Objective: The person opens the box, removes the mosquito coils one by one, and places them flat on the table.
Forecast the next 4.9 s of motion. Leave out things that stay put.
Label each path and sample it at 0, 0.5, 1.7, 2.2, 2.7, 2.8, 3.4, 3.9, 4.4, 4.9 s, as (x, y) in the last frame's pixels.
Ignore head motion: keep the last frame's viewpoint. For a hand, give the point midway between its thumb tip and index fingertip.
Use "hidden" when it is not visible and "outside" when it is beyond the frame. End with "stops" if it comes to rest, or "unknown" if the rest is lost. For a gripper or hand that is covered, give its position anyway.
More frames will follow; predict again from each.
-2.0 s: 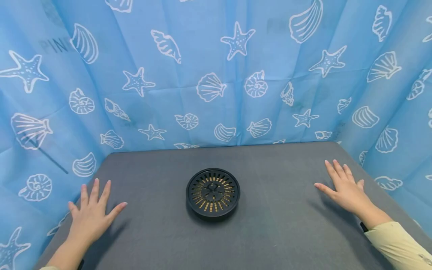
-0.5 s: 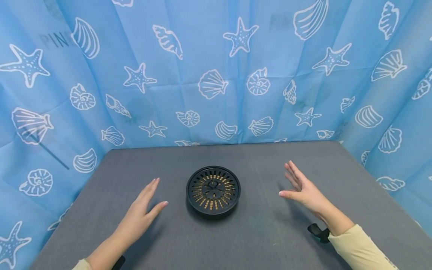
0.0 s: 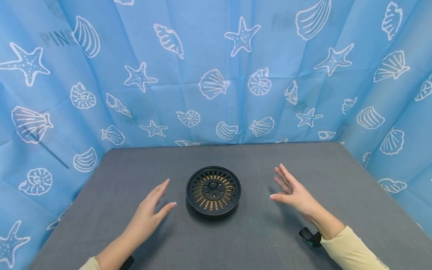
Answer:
left hand: (177, 191) (188, 191) (210, 182) (214, 180) stops
right hand: (280, 179) (267, 186) (243, 196) (239, 196) stops

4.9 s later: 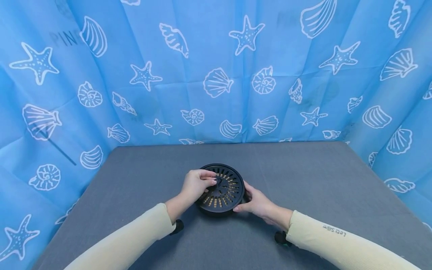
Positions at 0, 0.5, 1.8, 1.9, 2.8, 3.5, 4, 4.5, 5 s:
black slotted round lid: (220, 187) (218, 188) (190, 187) (188, 187) (162, 190) (153, 190) (149, 188) stops
left hand: (220, 178) (218, 176) (188, 175) (185, 175) (158, 178) (149, 179) (145, 177) stops

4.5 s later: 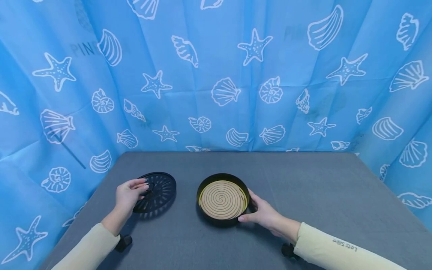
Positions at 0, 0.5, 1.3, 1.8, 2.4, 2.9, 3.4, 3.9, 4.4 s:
left hand: (150, 183) (150, 185) (149, 188) (146, 187) (180, 188) (200, 189) (204, 190) stops

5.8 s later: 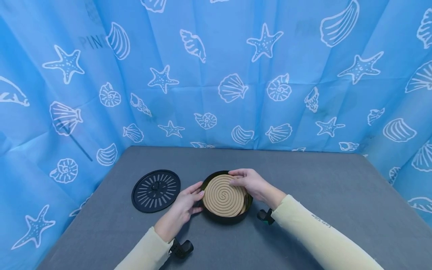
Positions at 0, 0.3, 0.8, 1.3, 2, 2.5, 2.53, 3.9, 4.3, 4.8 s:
tan spiral mosquito coil: (224, 196) (225, 195) (230, 193) (242, 177) (259, 167) (265, 165) (265, 165) (264, 171) stops
right hand: (233, 179) (236, 181) (243, 179) (258, 166) (276, 158) (285, 159) (285, 159) (286, 169) (292, 169) (289, 168)

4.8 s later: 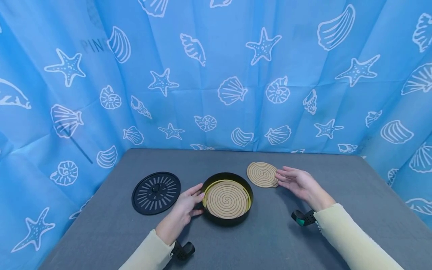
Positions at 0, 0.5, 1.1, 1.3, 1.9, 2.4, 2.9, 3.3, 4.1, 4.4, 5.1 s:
tan spiral mosquito coil: (227, 200) (227, 200) (227, 200) (227, 200) (227, 200) (225, 201) (226, 201) (225, 199) (224, 198) (224, 197) (240, 187)
right hand: (288, 169) (268, 169) (246, 175) (240, 177) (236, 182) (235, 185) (236, 184) (236, 176) (235, 176) (235, 181) (254, 172)

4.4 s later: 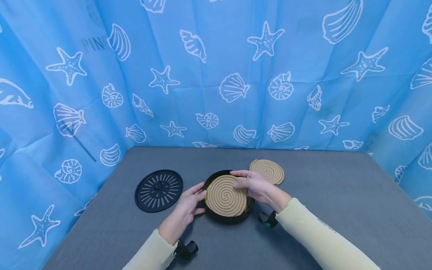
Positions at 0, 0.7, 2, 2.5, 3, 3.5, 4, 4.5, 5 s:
tan spiral mosquito coil: (226, 195) (242, 185) (291, 165) (305, 165) (314, 168) (316, 171) (312, 173) (311, 175) (310, 177)
right hand: (237, 179) (256, 169) (309, 153) (328, 157) (338, 165) (339, 169) (339, 172) unknown

